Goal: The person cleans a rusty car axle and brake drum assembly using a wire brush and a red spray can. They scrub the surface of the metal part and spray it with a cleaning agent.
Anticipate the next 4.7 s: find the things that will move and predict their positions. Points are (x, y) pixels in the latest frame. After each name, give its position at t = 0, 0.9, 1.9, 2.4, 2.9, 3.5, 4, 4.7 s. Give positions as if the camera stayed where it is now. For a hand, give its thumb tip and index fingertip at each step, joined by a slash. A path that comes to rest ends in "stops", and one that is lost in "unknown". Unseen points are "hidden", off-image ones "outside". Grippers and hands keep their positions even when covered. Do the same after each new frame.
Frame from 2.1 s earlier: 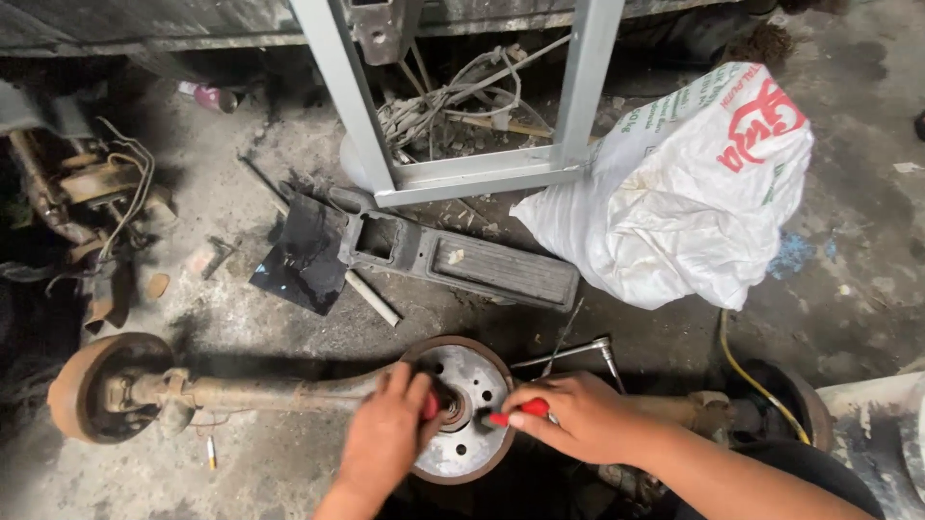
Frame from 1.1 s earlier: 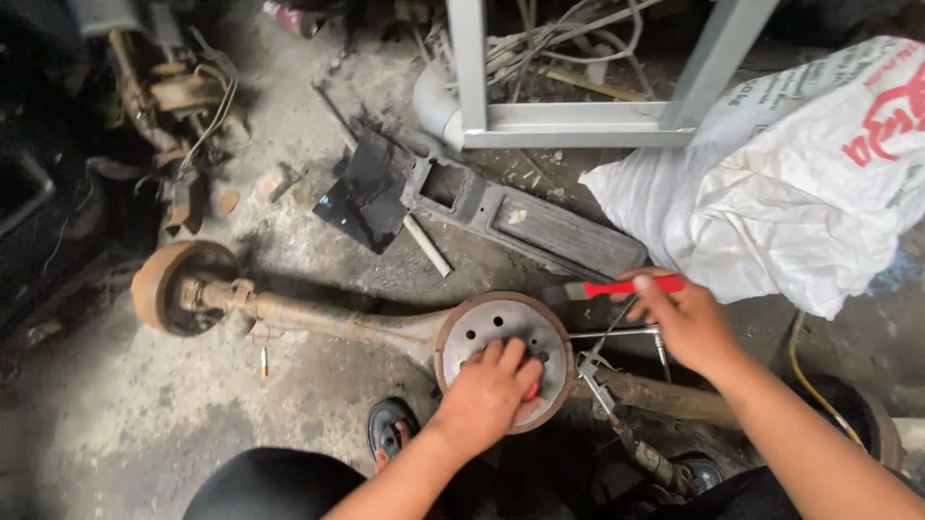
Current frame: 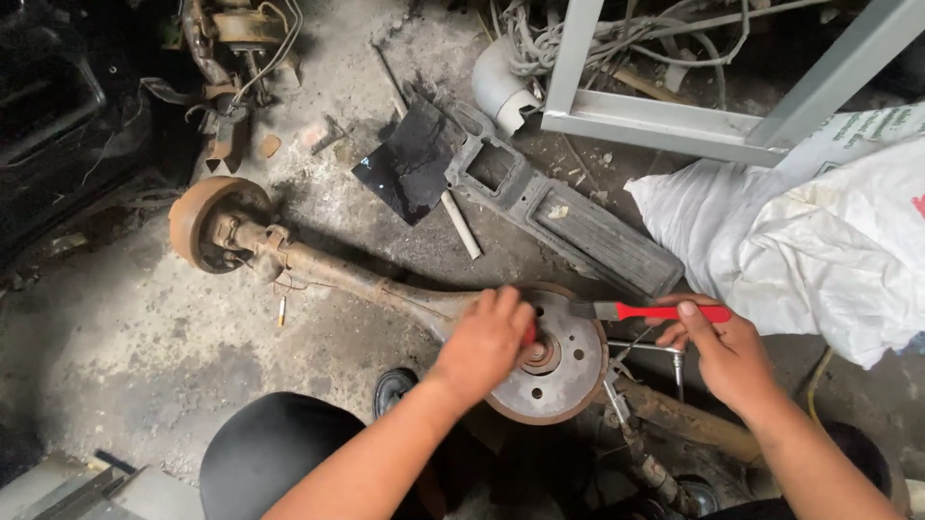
small red-handled brush: (650, 312) (654, 318) (643, 339) (638, 343) (643, 339) (632, 358) (637, 364) (654, 372)
red wire cup brush: (523, 331) (540, 357) (534, 390) (501, 350) (508, 343) (550, 409) (519, 377) (548, 405)
left hand: (540, 350)/(524, 322) (553, 380)/(543, 350) (539, 407)/(534, 389) (515, 368)/(508, 353) (523, 367)/(510, 337) (556, 432)/(547, 397) (520, 397)/(522, 373) (546, 415)/(551, 401)
right hand: (685, 305)/(655, 308) (682, 317)/(657, 315) (670, 344)/(646, 332) (657, 353)/(637, 335) (659, 344)/(638, 332) (647, 353)/(627, 353) (650, 354)/(630, 355) (651, 359)/(662, 391)

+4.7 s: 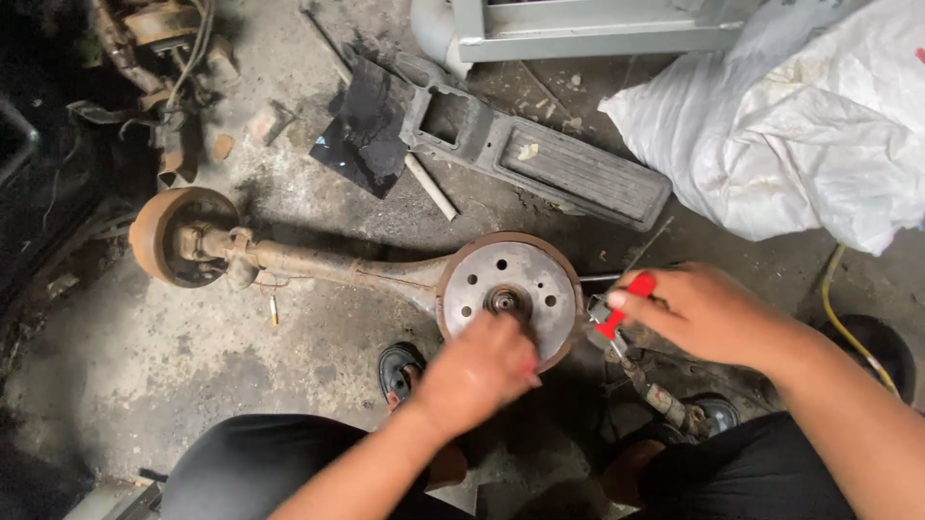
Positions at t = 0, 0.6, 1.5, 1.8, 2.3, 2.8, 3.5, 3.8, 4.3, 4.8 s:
small red-handled brush: (622, 309) (651, 237) (672, 241) (662, 238) (661, 239) (558, 309) (610, 228) (589, 242) (598, 252) (616, 235)
red wire cup brush: (522, 363) (582, 330) (514, 230) (601, 303) (440, 257) (421, 327) (477, 285) (497, 304) (524, 345) (484, 296)
left hand: (522, 373)/(523, 357) (592, 368)/(588, 338) (543, 247)/(520, 221) (607, 332)/(600, 309) (463, 268)/(442, 237) (446, 342)/(426, 308) (491, 306)/(486, 271) (498, 326)/(494, 309) (519, 359)/(540, 340) (496, 318)/(493, 286)
right hand: (616, 297)/(634, 327) (656, 239)/(654, 237) (676, 242)/(670, 232) (666, 246)/(660, 232) (669, 240)/(665, 243) (579, 300)/(558, 291) (639, 217)/(623, 256) (619, 230)/(597, 231) (621, 239)/(603, 242) (638, 213)/(619, 226)

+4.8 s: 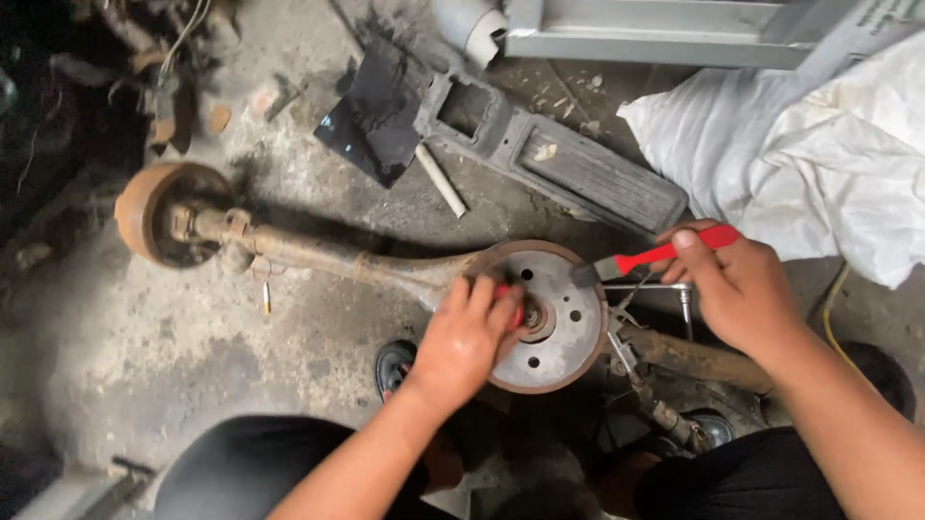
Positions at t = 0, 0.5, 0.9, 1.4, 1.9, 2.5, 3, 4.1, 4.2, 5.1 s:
small red-handled brush: (655, 254) (649, 263) (648, 264) (628, 314) (628, 314) (628, 318) (624, 319) (637, 308) (641, 301) (646, 291)
red wire cup brush: (507, 306) (552, 362) (559, 363) (498, 332) (461, 318) (408, 290) (480, 321) (534, 325) (508, 298) (554, 346)
left hand: (518, 330)/(518, 297) (551, 383)/(555, 359) (558, 391)/(574, 360) (515, 350)/(507, 348) (494, 335)/(464, 316) (431, 288)/(416, 296) (497, 320)/(471, 320) (544, 337)/(529, 327) (525, 322)/(504, 304) (562, 360)/(552, 341)
right hand: (683, 234)/(657, 245) (673, 253)/(651, 253) (668, 256)/(648, 257) (639, 300)/(623, 303) (640, 303)/(626, 304) (641, 310)/(630, 307) (634, 313)/(621, 309) (648, 303)/(635, 293) (646, 297)/(639, 282) (659, 288)/(643, 281)

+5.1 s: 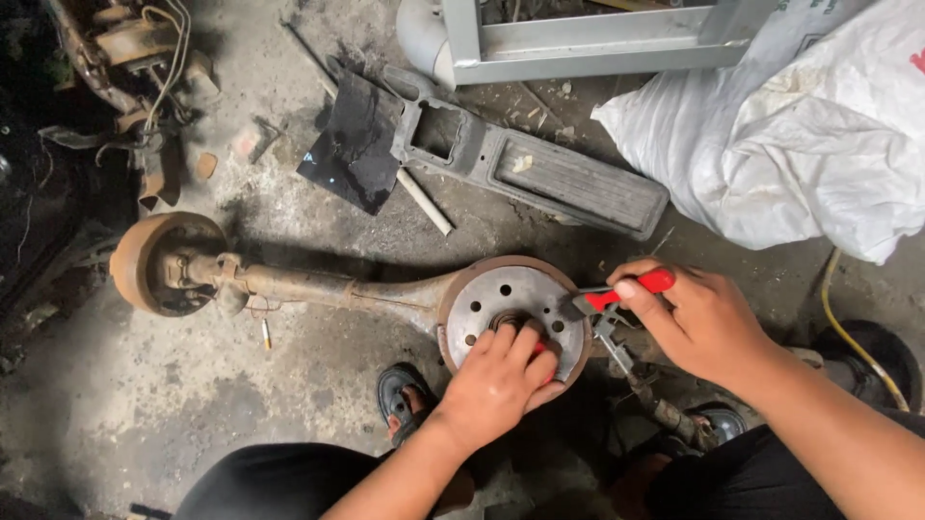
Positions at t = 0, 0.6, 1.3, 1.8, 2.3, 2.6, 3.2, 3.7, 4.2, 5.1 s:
small red-handled brush: (617, 293) (622, 294) (491, 394) (457, 373) (466, 374) (464, 370) (472, 376) (463, 358) (477, 371) (501, 389)
red wire cup brush: (538, 355) (521, 334) (506, 334) (514, 336) (525, 328) (535, 300) (535, 313) (512, 355) (535, 334) (560, 297)
brake drum with silver face and rusty rim: (513, 331) (514, 331) (500, 331) (497, 319) (503, 319) (505, 321) (510, 332) stops
left hand: (547, 369)/(536, 350) (538, 350)/(514, 335) (475, 374)/(469, 371) (475, 356)/(469, 346) (470, 361)/(469, 334) (464, 365)/(470, 335) (439, 379)/(468, 331) (448, 363)/(458, 320) (490, 364)/(488, 345) (511, 379)/(507, 365)
right hand: (628, 289)/(615, 283) (641, 283)/(624, 280) (532, 411)/(514, 365) (509, 377)/(499, 322) (516, 357)/(526, 298) (518, 346)/(528, 287) (518, 357)/(535, 310) (508, 377)/(522, 318) (521, 362)/(539, 310) (542, 329)/(568, 280)

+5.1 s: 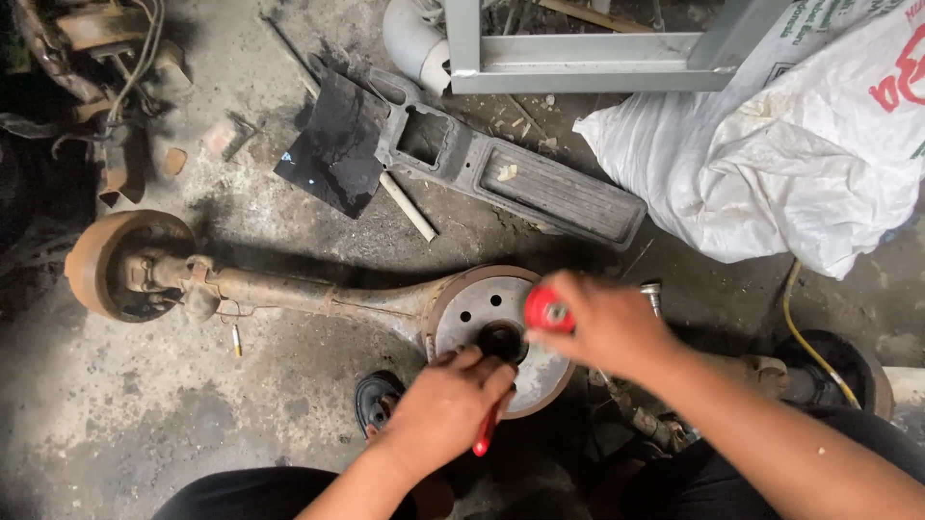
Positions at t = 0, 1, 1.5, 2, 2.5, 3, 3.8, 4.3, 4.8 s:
small red-handled brush: (491, 402) (481, 386) (482, 384) (482, 377) (484, 370) (491, 372) (485, 351) (508, 398) (511, 400)
red wire cup brush: (549, 309) (577, 339) (601, 309) (602, 311) (592, 315) (600, 314) (607, 386) (599, 338) (587, 390)
left hand: (501, 392)/(498, 378) (476, 378)/(487, 348) (478, 378)/(487, 347) (483, 376)/(485, 348) (484, 368)/(483, 347) (483, 370)/(486, 352) (493, 354)/(489, 336) (514, 354)/(497, 346) (526, 356)/(530, 309)
right hand: (531, 341)/(556, 293) (561, 360)/(585, 311) (597, 315)/(612, 304) (585, 324)/(611, 299) (582, 314)/(610, 294) (582, 330)/(612, 300) (596, 399)/(614, 364) (587, 379)/(612, 329) (573, 400)/(598, 360)

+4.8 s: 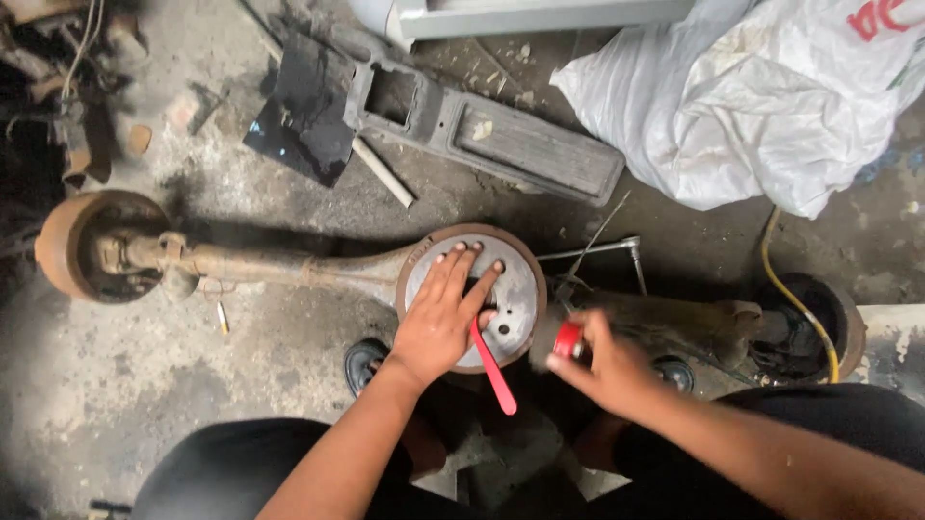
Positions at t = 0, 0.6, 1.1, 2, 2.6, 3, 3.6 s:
small red-handled brush: (486, 354) (495, 354) (469, 349) (502, 364) (464, 367) (506, 357) (511, 387)
red wire cup brush: (562, 341) (569, 291) (570, 318) (568, 270) (564, 327) (577, 274) (571, 311)
left hand: (499, 310)/(501, 264) (507, 315)/(512, 274) (497, 311)/(511, 276) (505, 313)/(500, 266) (492, 315)/(504, 273) (491, 306)/(510, 261) (515, 334)/(524, 292)
right hand: (549, 352)/(574, 313) (554, 299)/(575, 276) (555, 324)/(577, 298) (559, 285)/(576, 270) (559, 325)/(577, 311) (573, 271)/(584, 269) (576, 308)/(581, 301)

